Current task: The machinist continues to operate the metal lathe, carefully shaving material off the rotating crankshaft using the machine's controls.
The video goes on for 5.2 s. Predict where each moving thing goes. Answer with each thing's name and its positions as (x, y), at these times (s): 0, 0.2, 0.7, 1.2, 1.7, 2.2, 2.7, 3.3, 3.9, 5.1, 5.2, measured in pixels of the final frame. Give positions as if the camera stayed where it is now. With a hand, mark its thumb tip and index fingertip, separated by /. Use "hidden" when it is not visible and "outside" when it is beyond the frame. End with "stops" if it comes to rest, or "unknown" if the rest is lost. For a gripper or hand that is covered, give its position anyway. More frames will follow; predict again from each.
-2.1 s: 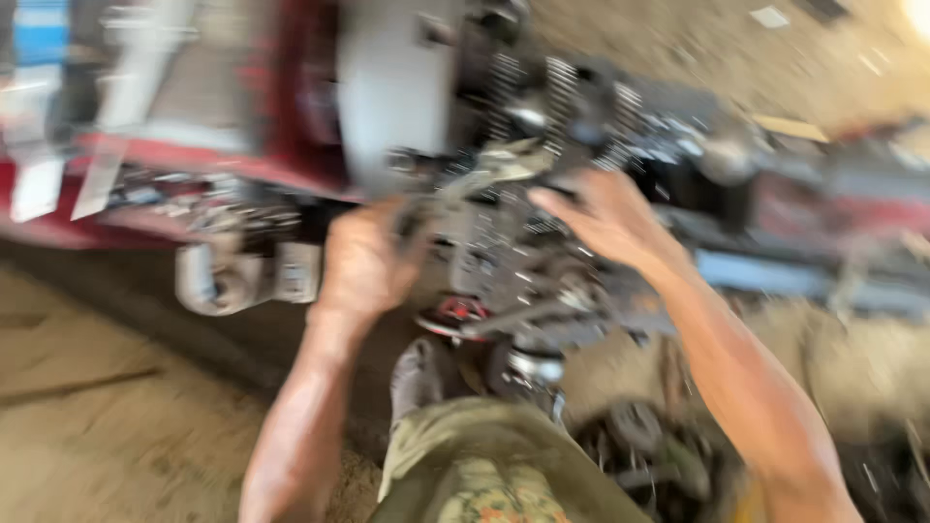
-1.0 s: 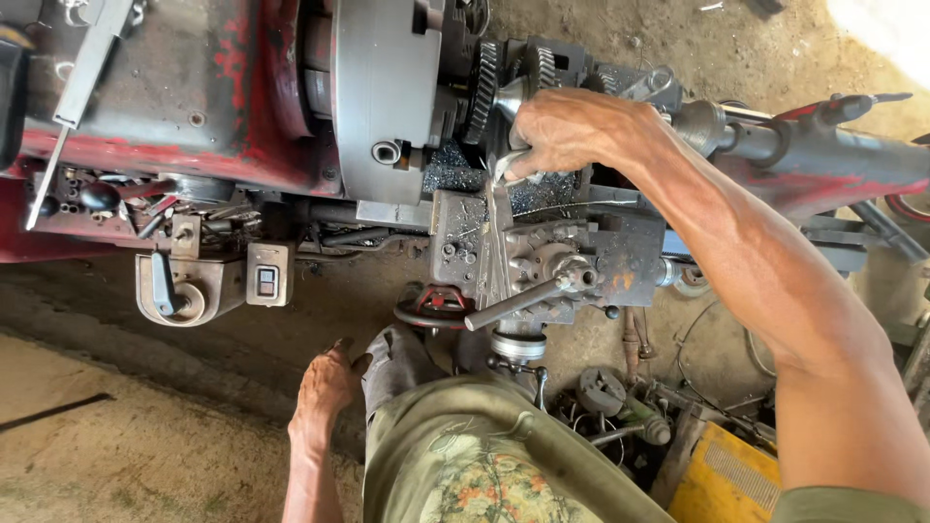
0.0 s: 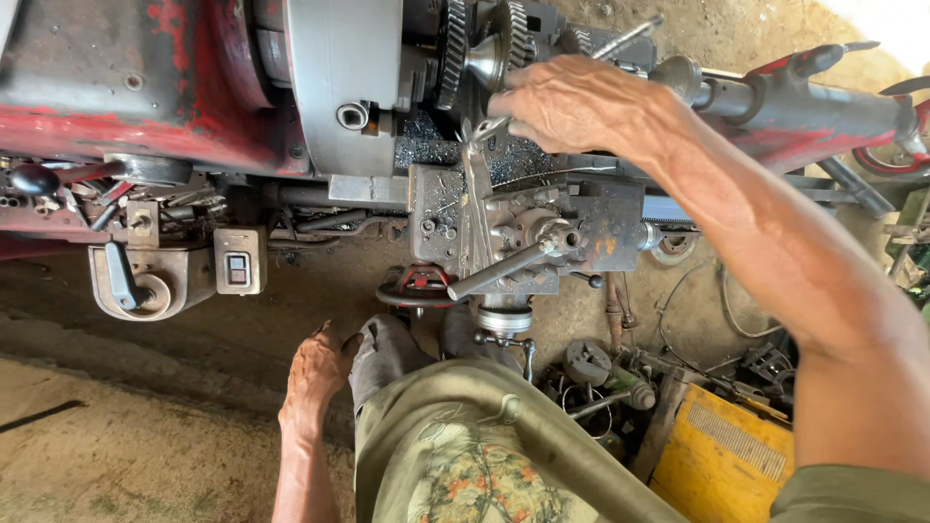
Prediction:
silver adjustable wrench: (564, 81) (547, 78) (544, 83) (538, 98) (524, 103) (529, 114) (527, 120) (639, 130) (617, 244) stops
steel tool post locking handle: (504, 269) (504, 269) (504, 269) (504, 269) (504, 269) (504, 269) (504, 269) (504, 269) (504, 269) (511, 248) (509, 246)
left hand: (361, 341)/(342, 338) (354, 352)/(335, 347) (366, 362)/(346, 346) (368, 375)/(349, 361) (362, 391)/(341, 380) (339, 394)/(318, 377) (323, 386)/(293, 370) (366, 318)/(357, 323) (447, 258)/(442, 236) (537, 268)/(489, 258) (538, 270)/(492, 261)
right hand: (524, 142)/(519, 128) (546, 119)/(472, 122) (544, 118)/(480, 112) (549, 122)/(542, 95) (547, 124)/(551, 91) (548, 144)/(561, 124) (541, 149)/(568, 125) (662, 159)/(660, 167) (584, 314)/(566, 303) (551, 264)/(502, 226) (535, 247)/(485, 221)

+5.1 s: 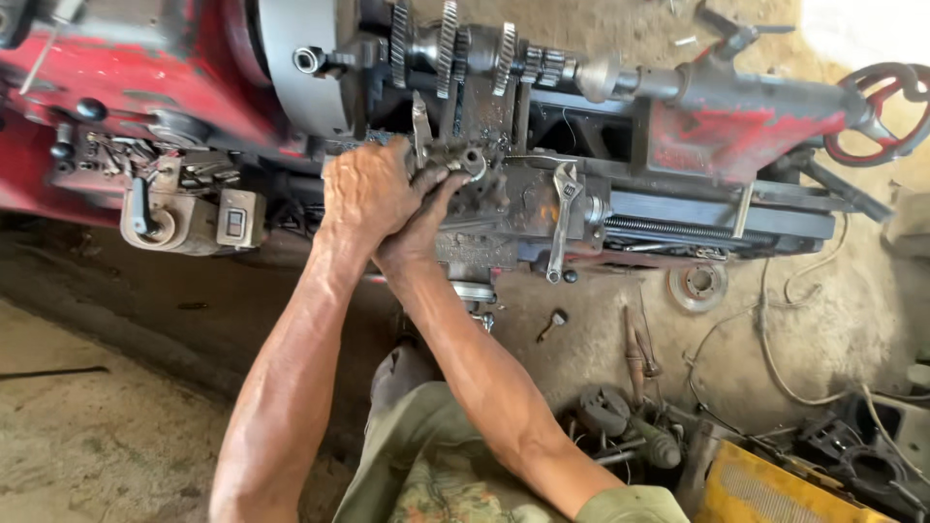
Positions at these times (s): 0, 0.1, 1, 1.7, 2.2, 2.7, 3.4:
steel tool post locking handle: (424, 169) (421, 165) (510, 111) stops
red-spoked carriage handwheel: (404, 277) (404, 277) (404, 277) (404, 277) (403, 291) (399, 283) (382, 160)
left hand: (440, 179)/(403, 174) (440, 180)/(404, 176) (465, 243)/(414, 119) (468, 235)/(427, 128) (426, 319)/(413, 309) (447, 325)/(453, 321) (395, 146)/(423, 160)
right hand: (459, 184)/(426, 161) (443, 166)/(409, 153) (512, 151)/(490, 112) (494, 136)/(477, 122) (498, 142)/(489, 122) (495, 132)/(473, 127) (513, 179)/(504, 182)

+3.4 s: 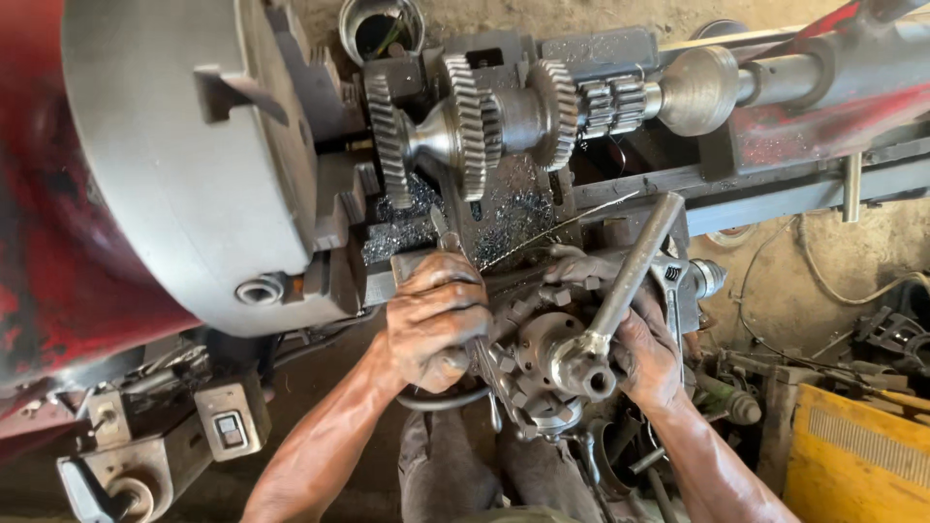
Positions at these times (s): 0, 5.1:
square tool post with cutter: (549, 349) (528, 356)
left hand: (460, 375)/(491, 345) (459, 458)/(450, 462)
right hand: (619, 310)/(603, 313) outside/(585, 492)

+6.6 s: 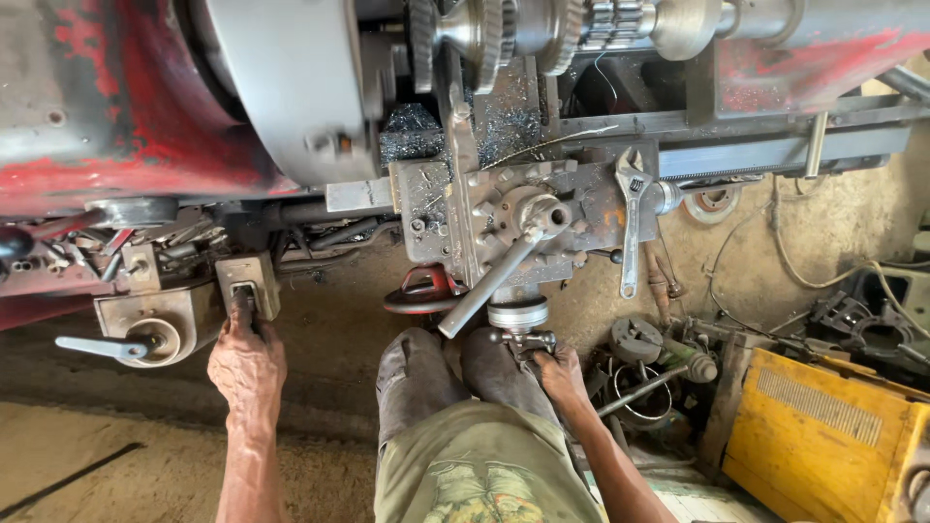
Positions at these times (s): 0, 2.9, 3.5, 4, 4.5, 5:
left hand: (259, 328)/(247, 309) (410, 299)/(384, 296) (425, 318)/(397, 302) (431, 309)/(392, 300) stops
right hand: (533, 358)/(530, 361) (497, 352)/(499, 371) (543, 354)/(545, 372) (542, 358)/(541, 372) (542, 358)/(541, 372) (535, 352)/(536, 359)

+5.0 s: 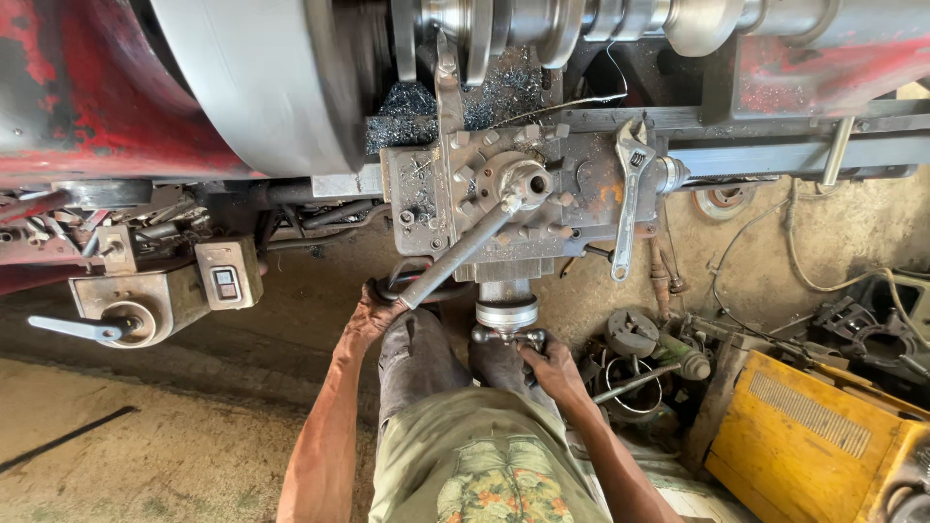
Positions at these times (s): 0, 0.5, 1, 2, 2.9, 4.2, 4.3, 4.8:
left hand: (421, 299)/(388, 290) (423, 299)/(388, 295) (422, 304)/(389, 293) (426, 305)/(386, 294) (429, 305)/(384, 296) (434, 304)/(367, 294) stops
right hand: (521, 354)/(523, 360) (540, 375)/(552, 360) (596, 403)/(603, 391) (594, 388)/(596, 388) (596, 388)/(597, 387) (595, 383)/(597, 375) stops

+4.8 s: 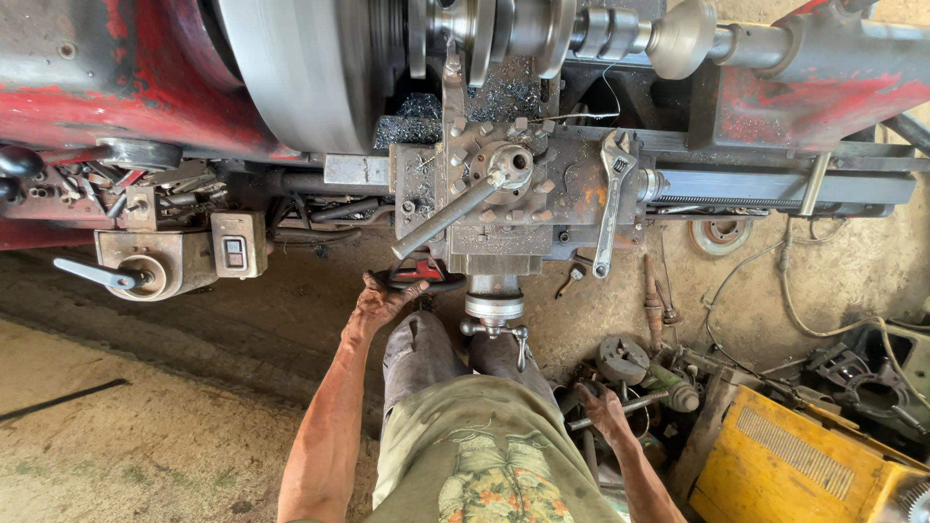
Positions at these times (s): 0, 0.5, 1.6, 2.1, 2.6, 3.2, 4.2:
silver adjustable wrench: (610, 203) (610, 203) (603, 203) (673, 249) (623, 248) (613, 252) (613, 252)
left hand: (429, 295)/(370, 283) (433, 301)/(393, 278) (411, 264)/(415, 250) (459, 294)/(411, 267) (434, 310)/(382, 269) (436, 292)/(369, 287) (438, 291)/(376, 286)
right hand: (576, 392)/(580, 386) (575, 387)/(579, 386) (623, 253)/(593, 249) (674, 296)/(654, 301) (627, 262)/(613, 266) (585, 294)/(570, 306) (475, 339)/(506, 336)

